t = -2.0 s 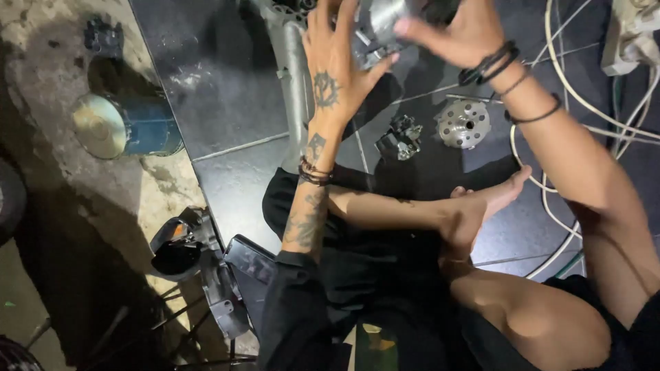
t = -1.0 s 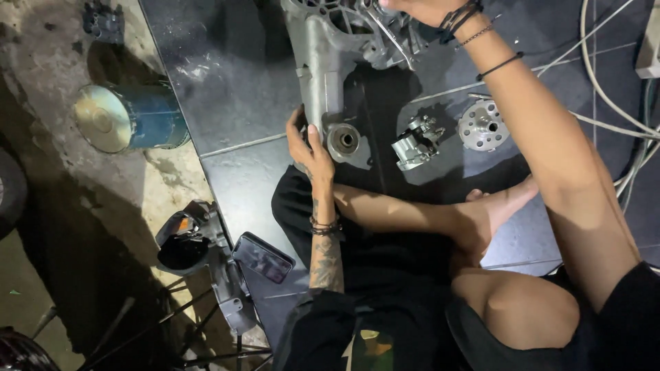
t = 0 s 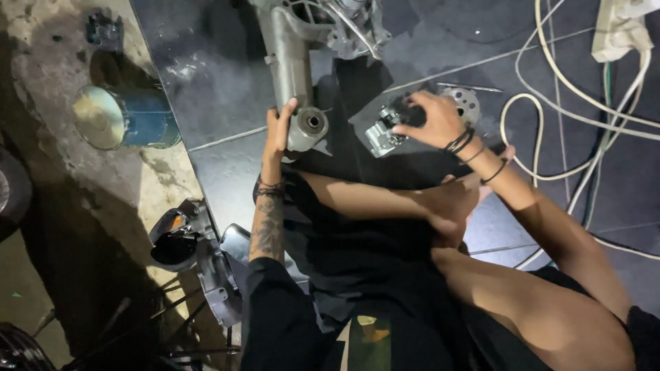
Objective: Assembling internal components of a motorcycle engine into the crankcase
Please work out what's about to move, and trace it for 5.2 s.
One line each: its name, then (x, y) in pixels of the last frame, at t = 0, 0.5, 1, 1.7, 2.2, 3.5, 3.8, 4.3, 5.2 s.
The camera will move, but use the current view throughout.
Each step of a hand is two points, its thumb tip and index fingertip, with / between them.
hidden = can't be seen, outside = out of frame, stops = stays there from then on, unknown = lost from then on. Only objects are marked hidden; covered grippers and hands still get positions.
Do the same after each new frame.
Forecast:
silver engine crankcase with piston: (301, 31) (298, 26) (300, 26) (311, 32) (309, 44) (309, 57) (312, 56) (333, 67) (333, 73)
black-handled cleaning brush: (412, 114) (407, 124) (405, 124) (423, 114) (435, 102) (352, 76) (361, 74) (358, 58) (356, 51)
small blocky metal engine part: (387, 132) (392, 128) (392, 125) (409, 117) (427, 102) hidden hidden (418, 86) (418, 86)
left hand: (299, 95)/(287, 103) (312, 80)/(270, 63) (316, 76)/(283, 73) (349, 71)/(316, 79) (355, 74)/(327, 96) (321, 89)/(339, 89) (338, 93)/(342, 96) (362, 115)/(359, 101) (366, 128)/(363, 107)
right hand: (394, 126)/(409, 102) (385, 151)/(395, 109) (388, 141)/(408, 113) (402, 123)/(436, 107) (418, 111)/(444, 94) (336, 92)/(353, 67) (342, 94)/(359, 68) (343, 89)/(357, 57) (339, 82)/(357, 56)

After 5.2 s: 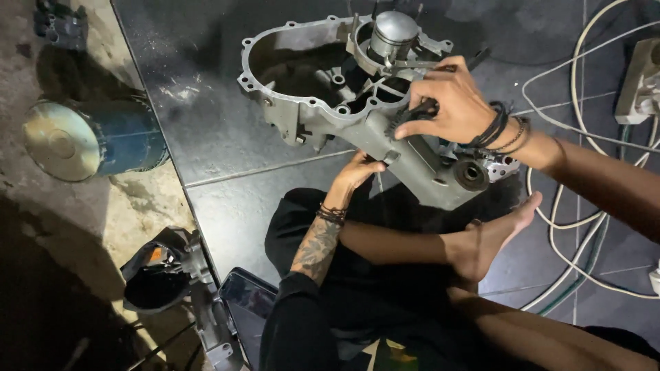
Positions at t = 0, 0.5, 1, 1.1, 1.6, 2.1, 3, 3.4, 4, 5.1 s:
black-handled cleaning brush: (421, 111) (431, 110) (420, 118) (431, 118) (449, 124) (375, 167) (378, 165) (386, 170) (416, 200) (381, 154)
left hand: (391, 168)/(383, 142) (389, 171)/(383, 145) (386, 175)/(381, 148) (386, 176)/(382, 149) (391, 173)/(385, 148) (377, 172)/(360, 155) (381, 168)/(349, 147) (391, 175)/(360, 153) (395, 185)/(365, 162) (379, 164)/(381, 144)
right hand: (400, 143)/(418, 114) (406, 129)/(423, 122) (397, 120)/(417, 126) (410, 119)/(431, 126) (421, 126)/(443, 127) (389, 179)/(390, 164) (441, 193)/(437, 159) (443, 194)/(439, 160) (441, 194)/(436, 162) (445, 191)/(439, 159)

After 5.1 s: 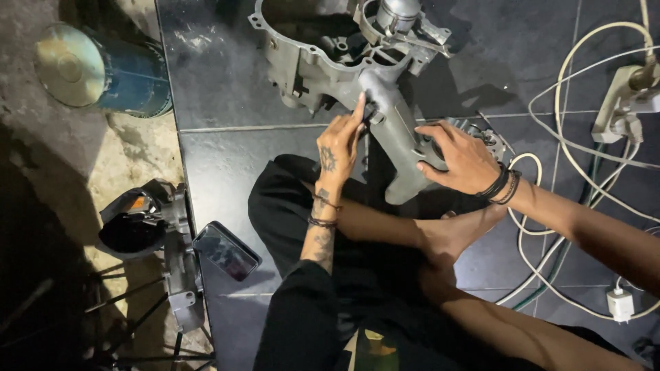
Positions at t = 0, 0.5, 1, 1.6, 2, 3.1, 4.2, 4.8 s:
black-handled cleaning brush: (365, 115) (365, 117) (406, 166) (401, 184) (394, 168) (393, 165) (324, 108) (317, 109)
left hand: (363, 125)/(367, 105) (358, 127)/(365, 106) (400, 177)/(405, 161) (402, 193)/(392, 170) (393, 173)/(380, 149) (390, 171)/(378, 148) (334, 98)/(334, 104) (324, 97)/(321, 100)

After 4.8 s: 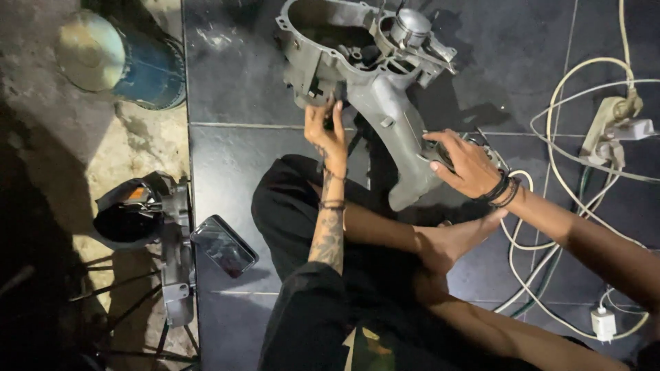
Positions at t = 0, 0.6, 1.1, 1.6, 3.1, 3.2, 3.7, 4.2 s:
black-handled cleaning brush: (329, 111) (338, 120) (347, 119) (348, 111) (312, 122) (306, 116) (312, 121) (300, 111)
left hand: (337, 101)/(333, 104) (346, 107)/(343, 113) (356, 109)/(352, 113) (355, 103)/(350, 105) (316, 113)/(310, 117) (307, 114)/(302, 118) (310, 111)/(307, 116) (303, 102)/(295, 107)

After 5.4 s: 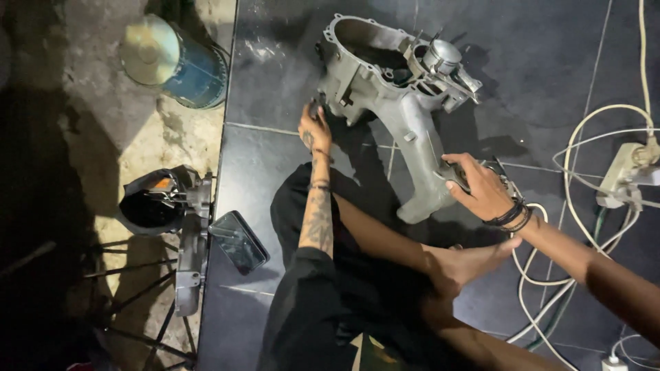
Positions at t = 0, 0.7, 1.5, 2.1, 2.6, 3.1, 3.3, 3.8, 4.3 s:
black-handled cleaning brush: (313, 111) (324, 119) (342, 130) (326, 105) (342, 129) (345, 124) (343, 123) (317, 100) (322, 101)
left hand: (321, 107)/(312, 103) (332, 114)/(314, 114) (345, 120)/(330, 116) (331, 103)/(309, 101) (347, 124)/(332, 121) (355, 114)/(333, 111) (345, 121)/(333, 119) (329, 92)/(318, 87) (327, 100)/(331, 88)

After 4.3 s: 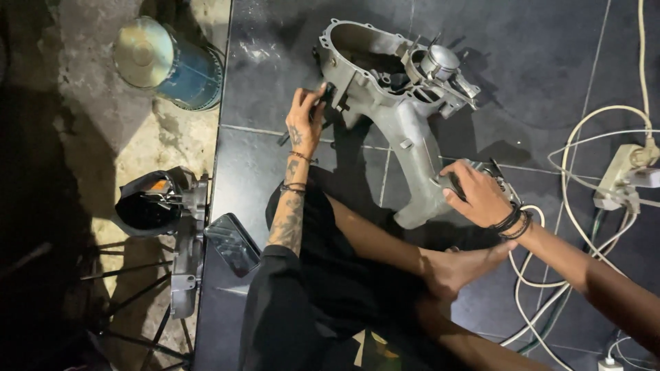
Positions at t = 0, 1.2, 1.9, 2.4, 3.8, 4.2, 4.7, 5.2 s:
black-handled cleaning brush: (318, 103) (313, 94) (309, 65) (325, 99) (266, 19) (254, 39) (295, 69) (311, 76)
left hand: (322, 102)/(326, 90) (314, 93)/(316, 82) (314, 57)/(308, 52) (321, 72)/(315, 69) (321, 27)/(325, 34) (301, 32)/(313, 36) (362, 88)/(370, 89) (373, 94)/(374, 96)

